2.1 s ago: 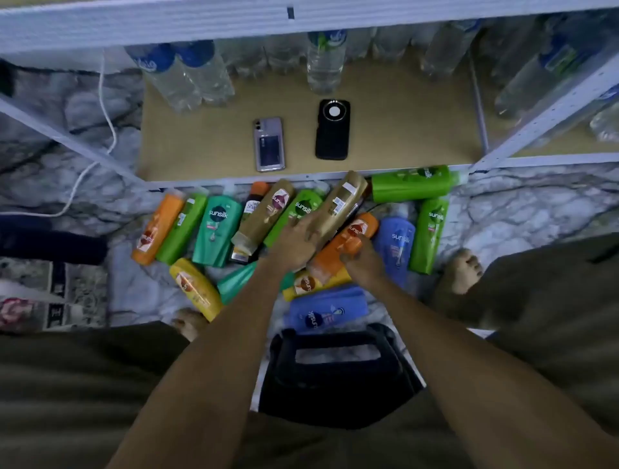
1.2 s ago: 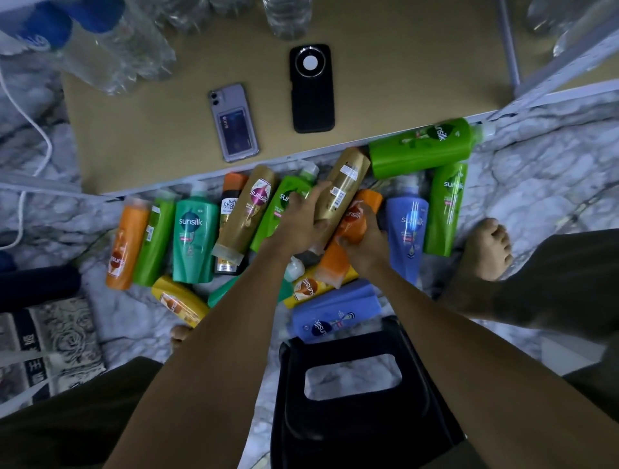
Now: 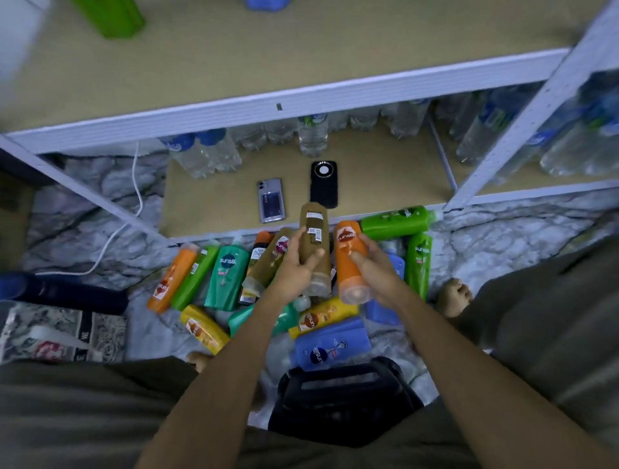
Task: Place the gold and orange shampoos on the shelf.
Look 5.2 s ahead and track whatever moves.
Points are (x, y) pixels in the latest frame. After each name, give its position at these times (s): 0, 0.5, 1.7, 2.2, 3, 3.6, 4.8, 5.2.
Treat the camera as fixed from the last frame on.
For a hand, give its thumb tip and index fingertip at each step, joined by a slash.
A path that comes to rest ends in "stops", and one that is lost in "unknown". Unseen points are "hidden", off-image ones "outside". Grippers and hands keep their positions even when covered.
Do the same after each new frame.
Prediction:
gold Sunsilk bottle: (314, 248) (274, 168) hidden hidden hidden hidden hidden hidden
orange Sunsilk bottle: (351, 261) (341, 167) hidden hidden hidden hidden hidden hidden
left hand: (323, 249)/(306, 227) (285, 172)/(261, 126) unknown
right hand: (351, 251)/(360, 233) (336, 156)/(350, 94) unknown

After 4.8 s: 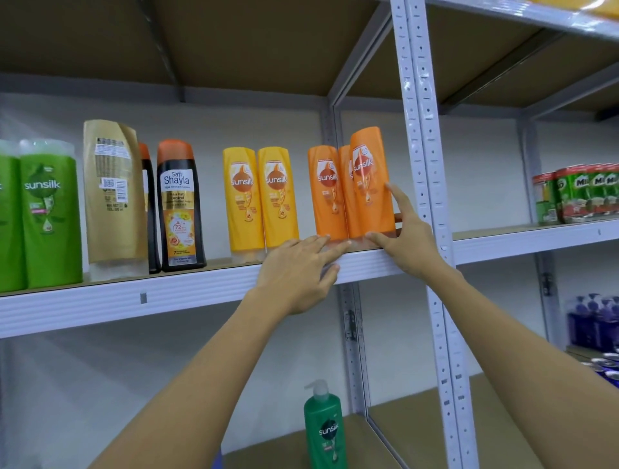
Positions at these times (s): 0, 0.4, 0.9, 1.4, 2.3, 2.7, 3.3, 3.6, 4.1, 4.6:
gold Sunsilk bottle: (115, 198) (115, 198) (115, 198) (99, 197) outside outside outside outside outside hidden
left hand: (339, 258)/(349, 230) (338, 262)/(346, 232) (234, 270)/(222, 230) (134, 255)/(101, 198) outside outside outside outside outside outside
right hand: (367, 230)/(389, 183) (376, 227)/(393, 195) (279, 267)/(286, 229) (159, 272)/(171, 225) outside outside outside outside outside outside

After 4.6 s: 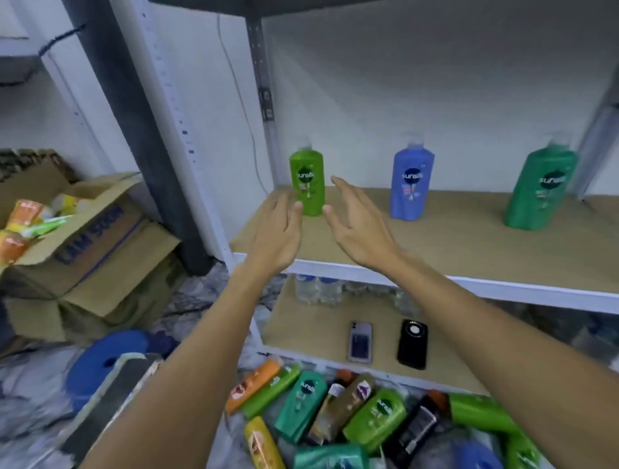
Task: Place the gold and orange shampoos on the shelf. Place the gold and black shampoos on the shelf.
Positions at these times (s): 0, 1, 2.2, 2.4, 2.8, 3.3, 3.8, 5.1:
gold Sunsilk bottle: (343, 408) (343, 408) (357, 416) (361, 421) (376, 454) (396, 449) (393, 429) (433, 392)
black shampoo bottle with orange cap: (414, 429) (414, 429) (414, 429) (414, 429) (414, 429) (414, 429) (421, 444) (464, 387)
left hand: (297, 203)/(300, 195) (326, 418)/(324, 403) (362, 441)/(357, 409) (367, 437)/(358, 415) outside/(366, 439) outside/(383, 433) (391, 459)/(379, 422) (426, 402)/(414, 361)
right hand: (328, 208)/(336, 178) (362, 415)/(368, 394) (380, 438)/(386, 424) (392, 440)/(398, 428) (410, 457)/(418, 444) (425, 465)/(441, 445) (405, 460)/(435, 437) (458, 405)/(465, 367)

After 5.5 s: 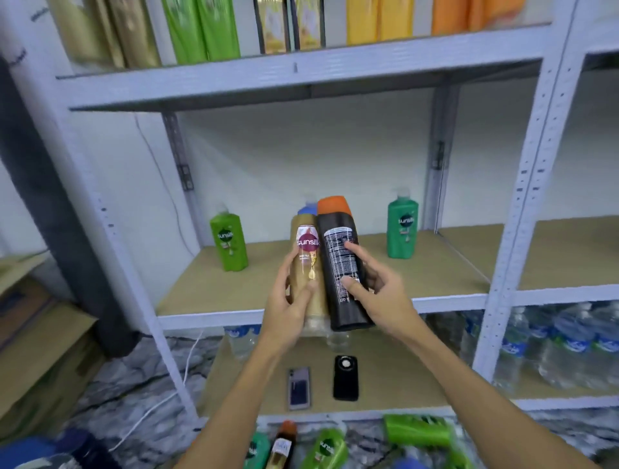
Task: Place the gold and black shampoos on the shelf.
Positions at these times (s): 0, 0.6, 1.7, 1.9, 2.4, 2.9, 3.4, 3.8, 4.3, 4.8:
gold Sunsilk bottle: (309, 272) (267, 26) outside outside outside outside outside outside outside outside
black shampoo bottle with orange cap: (343, 263) (325, 61) outside outside outside outside outside stops
left hand: (314, 281)/(298, 250) (288, 74)/(256, 1) outside (274, 7)/outside (275, 7)/outside (280, 24)/outside (263, 21)/outside (189, 29)/outside (132, 35)/outside (133, 42)/(86, 6)
right hand: (342, 281)/(344, 245) (317, 73)/(323, 8) outside (305, 4)/outside (299, 6)/outside (301, 8)/outside (283, 33)/outside (208, 46)/(211, 12) (164, 52)/(171, 20) (164, 56)/(169, 21)

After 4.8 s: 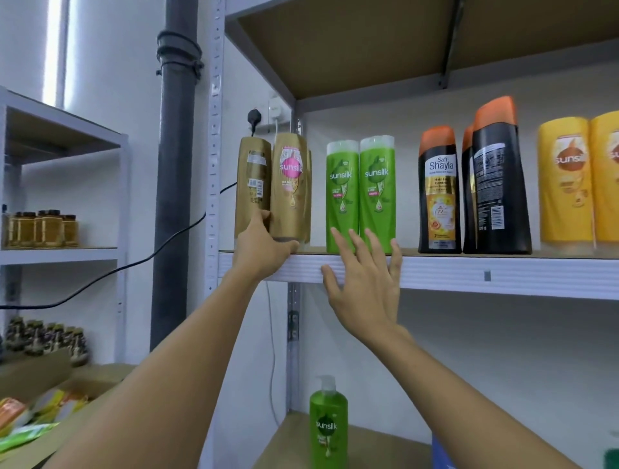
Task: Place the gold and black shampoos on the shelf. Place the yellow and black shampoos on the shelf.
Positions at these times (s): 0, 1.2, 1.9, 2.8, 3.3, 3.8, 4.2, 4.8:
gold Sunsilk bottle: (289, 191) (283, 202) stops
left hand: (299, 241)/(270, 212) (308, 383)/(299, 348) outside outside outside outside outside outside
right hand: (327, 262)/(339, 231) (386, 400)/(395, 341) outside outside outside outside outside outside

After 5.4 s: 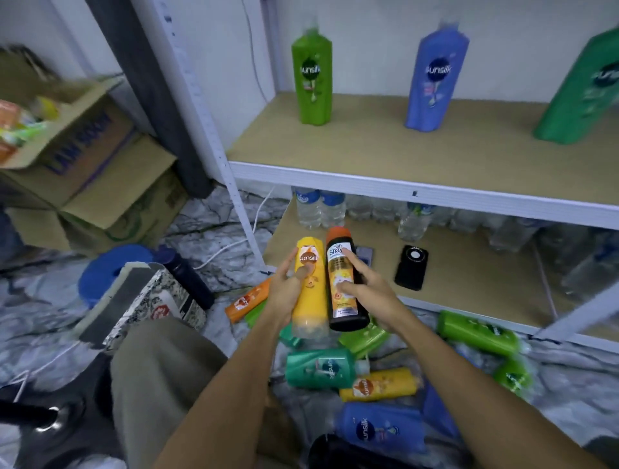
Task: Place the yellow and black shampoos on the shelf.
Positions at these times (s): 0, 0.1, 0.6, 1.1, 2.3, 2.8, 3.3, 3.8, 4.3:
yellow Sunsilk bottle: (309, 287) (315, 276) (330, 158) outside hidden hidden hidden hidden hidden
black shampoo bottle with orange cap: (344, 278) (352, 270) (389, 166) outside hidden hidden hidden hidden hidden
left hand: (314, 265)/(300, 249) (315, 252)/(302, 236) (336, 131)/(317, 78) outside unknown
right hand: (337, 286)/(342, 249) (344, 280)/(348, 240) (372, 185)/(383, 114) outside unknown

